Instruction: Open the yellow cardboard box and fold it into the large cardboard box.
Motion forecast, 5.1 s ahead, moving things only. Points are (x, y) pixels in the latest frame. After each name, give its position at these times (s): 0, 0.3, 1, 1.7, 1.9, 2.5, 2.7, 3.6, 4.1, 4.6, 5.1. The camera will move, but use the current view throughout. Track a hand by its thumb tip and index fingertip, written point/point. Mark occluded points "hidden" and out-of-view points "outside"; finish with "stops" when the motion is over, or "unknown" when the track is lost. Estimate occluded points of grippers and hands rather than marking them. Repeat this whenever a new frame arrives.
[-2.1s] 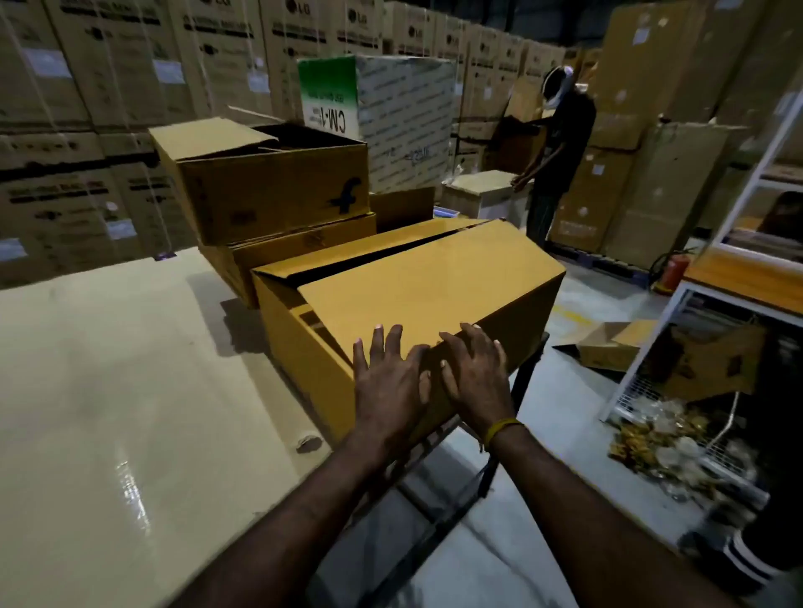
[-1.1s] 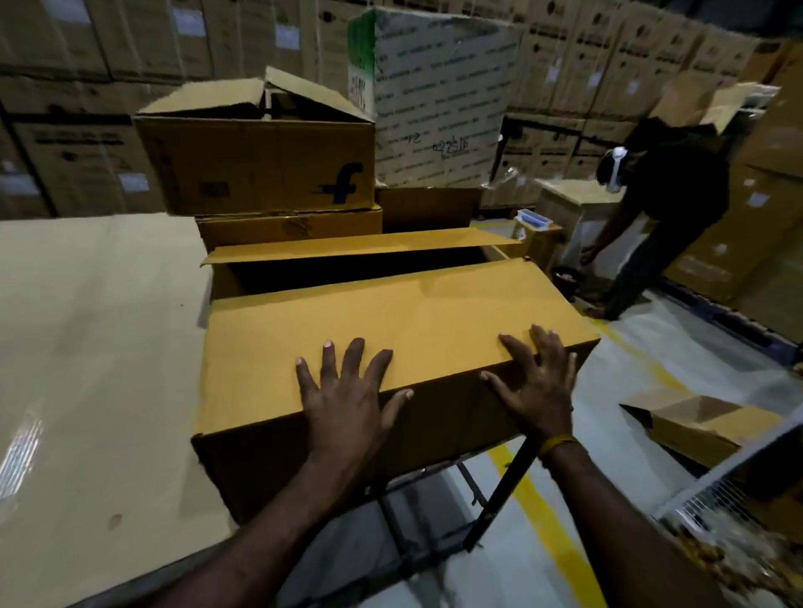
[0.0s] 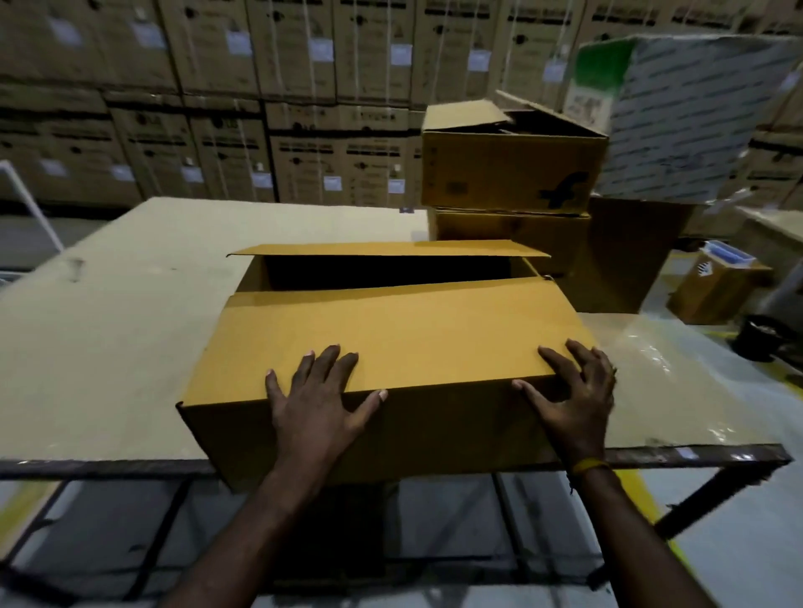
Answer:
large plain yellow-brown cardboard box: (391, 351) (283, 353) (165, 331) (131, 306) (139, 308) (141, 311) (150, 308) (214, 299) (186, 289) (133, 284) (59, 283)
left hand: (374, 391)/(346, 351) (257, 387)/(237, 349) (171, 366)/(162, 336) (103, 315)/(111, 304) (119, 303)/(115, 274) (138, 260)/(130, 215) (147, 246)/(137, 200) (194, 232)/(190, 210) (184, 219)/(188, 206) (126, 268)/(144, 239) (67, 241)/(69, 188)
right hand: (513, 382)/(535, 353) (402, 386)/(432, 356) (279, 359)/(304, 334) (202, 328)/(227, 309) (184, 312)/(214, 285) (156, 256)/(178, 219) (172, 243)/(188, 209) (228, 249)/(237, 218) (194, 211)/(206, 194) (132, 265)/(163, 240) (89, 239)/(116, 193)

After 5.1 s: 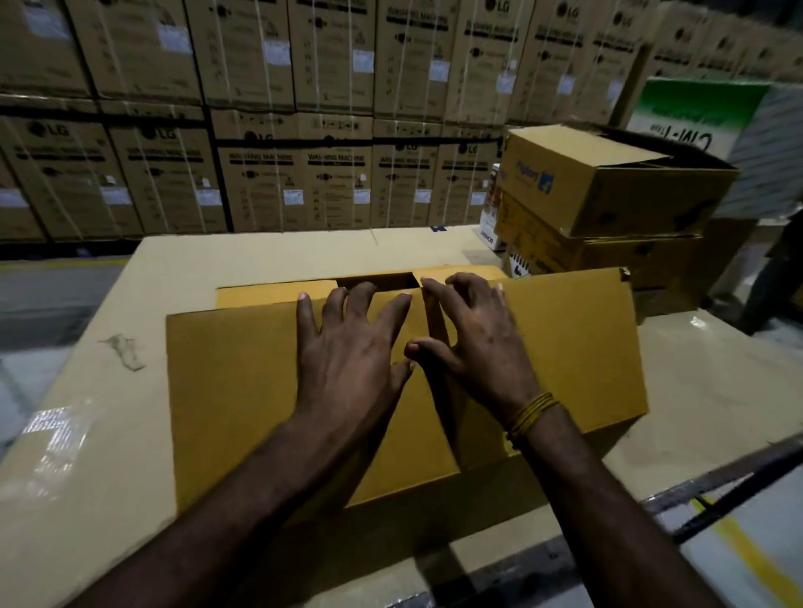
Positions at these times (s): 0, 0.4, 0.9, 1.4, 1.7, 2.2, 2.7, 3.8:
large plain yellow-brown cardboard box: (408, 407) (460, 486) (536, 562) (467, 497) (443, 476) (419, 429) (397, 420) (449, 396)
left hand: (416, 351)/(405, 280) (499, 416)/(479, 340) outside outside/(451, 537) (444, 595)/(441, 502) (458, 514)/(476, 467) (476, 394)/(478, 337) (575, 377)/(615, 343)
right hand: (411, 340)/(430, 276) (529, 402)/(552, 347) outside outside/(517, 604) outside/(494, 541) (482, 470)/(486, 433) (502, 408)/(523, 365) (609, 390)/(649, 363)

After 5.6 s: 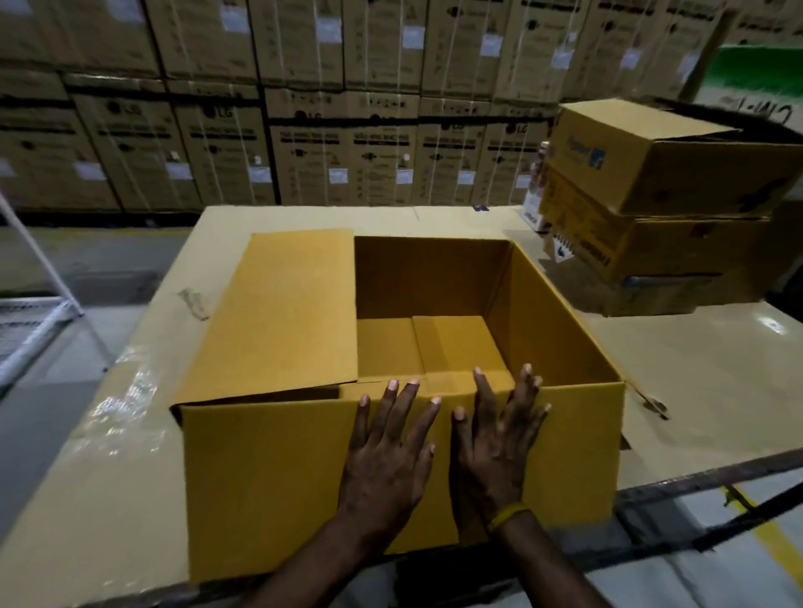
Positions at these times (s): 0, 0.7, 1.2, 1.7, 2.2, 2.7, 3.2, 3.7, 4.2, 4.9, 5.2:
large plain yellow-brown cardboard box: hidden hidden (373, 381) (386, 380) (389, 379) (274, 405) (140, 435) (125, 448) (141, 463) (324, 344) (324, 344)

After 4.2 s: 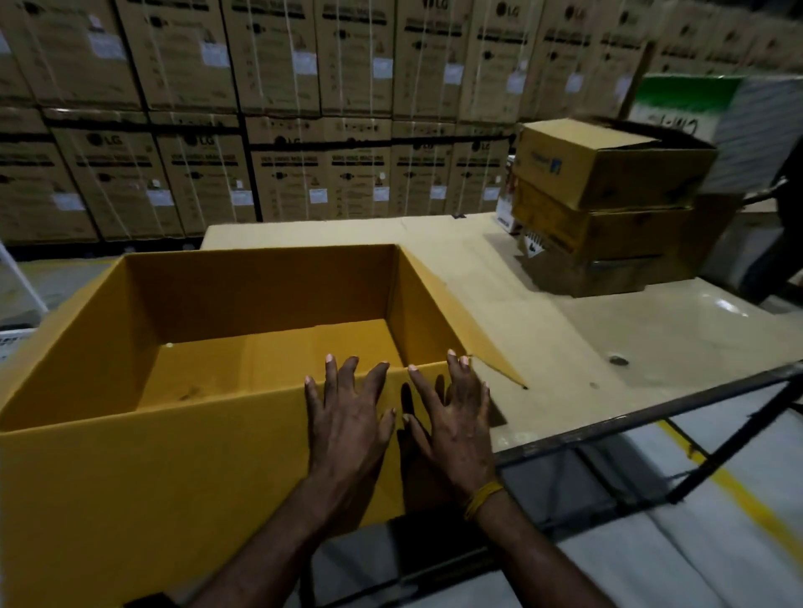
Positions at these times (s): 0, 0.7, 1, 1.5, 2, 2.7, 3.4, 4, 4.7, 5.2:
large plain yellow-brown cardboard box: (251, 395) (222, 370) stops
smaller yellow Flipkart cardboard box: (609, 163) (609, 163) (609, 163) (609, 163) (609, 163) (618, 168) (615, 169) (600, 185) (624, 243) (676, 361)
left hand: (395, 400)/(381, 354) (590, 375)/(589, 330) (623, 349)/(625, 309) (632, 280)/(634, 246) (649, 218)/(660, 176) (645, 176)/(646, 137) (624, 169)/(625, 146) (629, 176)/(626, 157) (688, 258)/(682, 244) (756, 386)/(749, 376)
right hand: (408, 418)/(419, 365) (591, 396)/(608, 346) (636, 370)/(643, 328) (657, 287)/(659, 257) (658, 219)/(672, 189) (667, 173)/(696, 137) (669, 164)/(689, 147) (667, 175)/(685, 158) (728, 247)/(747, 220) (787, 381)/(802, 351)

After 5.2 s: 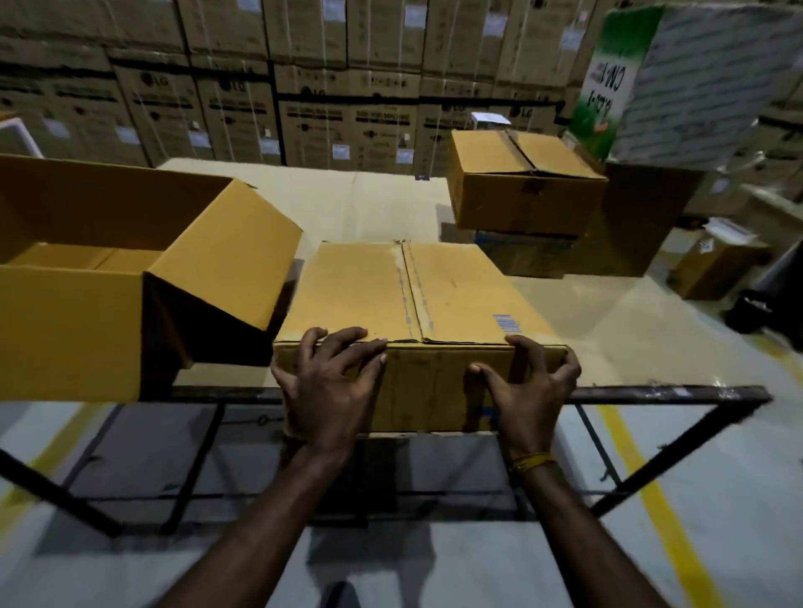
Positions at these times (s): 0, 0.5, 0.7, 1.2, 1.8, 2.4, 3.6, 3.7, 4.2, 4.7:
smaller yellow Flipkart cardboard box: (417, 332) (442, 344) (452, 336) (459, 323) (444, 339) (450, 330) (443, 321) (443, 322) (448, 318) (447, 302)
left hand: (386, 357)/(382, 344) (439, 422)/(439, 401) (455, 416)/(454, 392) (492, 397)/(485, 386) (498, 392)/(478, 375) (467, 333)/(457, 305) (439, 261)/(431, 231) (439, 261)/(431, 231) (443, 285)/(434, 258) (454, 277)/(452, 243)
right hand: (472, 368)/(505, 338) (499, 411)/(533, 362) (455, 437)/(487, 370) (459, 450)/(475, 398) (589, 415)/(580, 372) (511, 337)/(512, 315) (469, 269)/(468, 238) (468, 268)/(469, 238) (455, 323)/(456, 287) (466, 295)/(477, 247)

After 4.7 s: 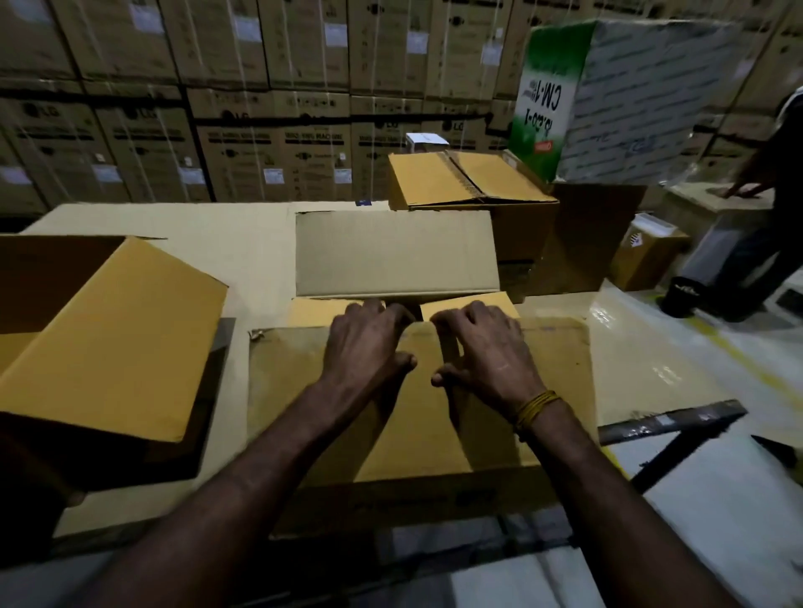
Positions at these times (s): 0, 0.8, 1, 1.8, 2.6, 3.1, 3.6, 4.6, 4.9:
smaller yellow Flipkart cardboard box: (412, 376) (452, 487) (446, 475) (418, 424) (411, 392) (423, 383) (435, 374) (444, 387) (441, 393)
left hand: (418, 355)/(409, 311) outside/(460, 569) outside/(459, 585) (407, 539)/(412, 468) (447, 398)/(441, 359) unknown
right hand: (434, 374)/(439, 313) outside/(496, 605) outside (423, 537)/(435, 468) (450, 430)/(445, 391) unknown

